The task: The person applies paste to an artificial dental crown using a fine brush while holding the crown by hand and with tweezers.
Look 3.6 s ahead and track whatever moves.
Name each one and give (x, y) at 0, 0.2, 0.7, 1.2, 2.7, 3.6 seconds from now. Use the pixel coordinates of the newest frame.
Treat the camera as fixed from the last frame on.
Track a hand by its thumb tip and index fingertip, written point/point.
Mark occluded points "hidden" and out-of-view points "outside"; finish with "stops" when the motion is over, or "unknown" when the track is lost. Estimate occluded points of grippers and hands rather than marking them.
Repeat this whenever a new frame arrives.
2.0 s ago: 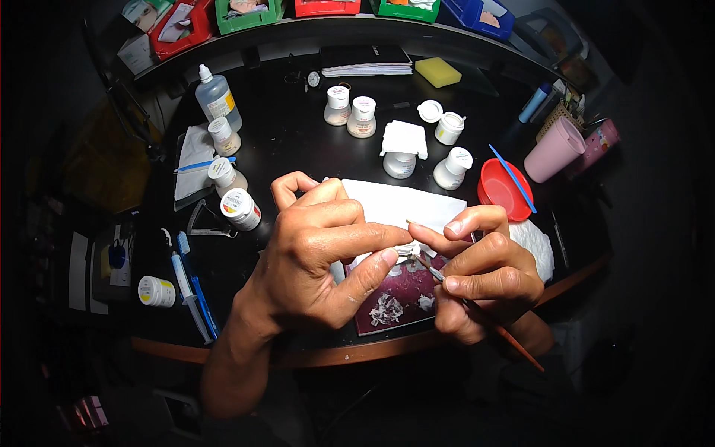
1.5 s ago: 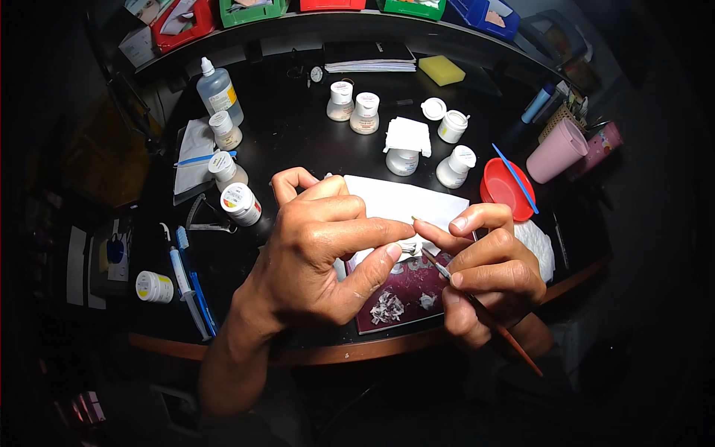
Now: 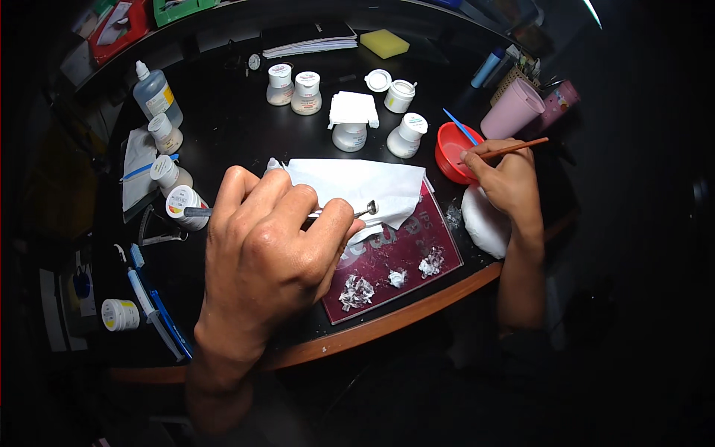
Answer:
fine brush with red-brown wooden handle: (505, 150) (513, 160) (555, 234) (396, 140) (480, 242) (435, 271)
metal tweezers: (313, 213) (320, 215) (277, 207) (281, 208) (323, 275) (352, 287)
small dental crown: (372, 207) (375, 209) (377, 212) hidden (345, 158) (354, 171)
left hand: (343, 221)/(326, 219) (348, 222)/(330, 219) (349, 227)/(331, 219) (365, 247)/(367, 242) (349, 222)/(356, 188) (367, 244)/(375, 205)
right hand: (470, 149)/(474, 150) (479, 153)/(484, 155) (526, 217)/(527, 218) (302, 158)/(302, 160) (455, 205)/(466, 173) (396, 240)/(426, 235)

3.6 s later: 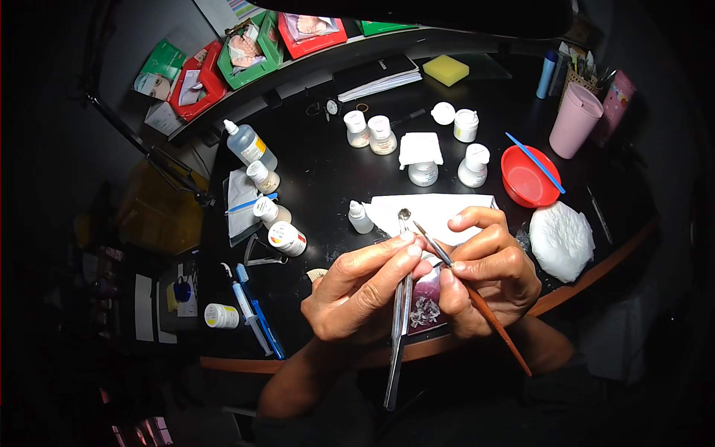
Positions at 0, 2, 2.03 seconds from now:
metal tweezers: (401, 304) (413, 316) (413, 315)
right hand: (444, 267)/(461, 265) (420, 283)/(445, 269) (420, 282)/(445, 269)

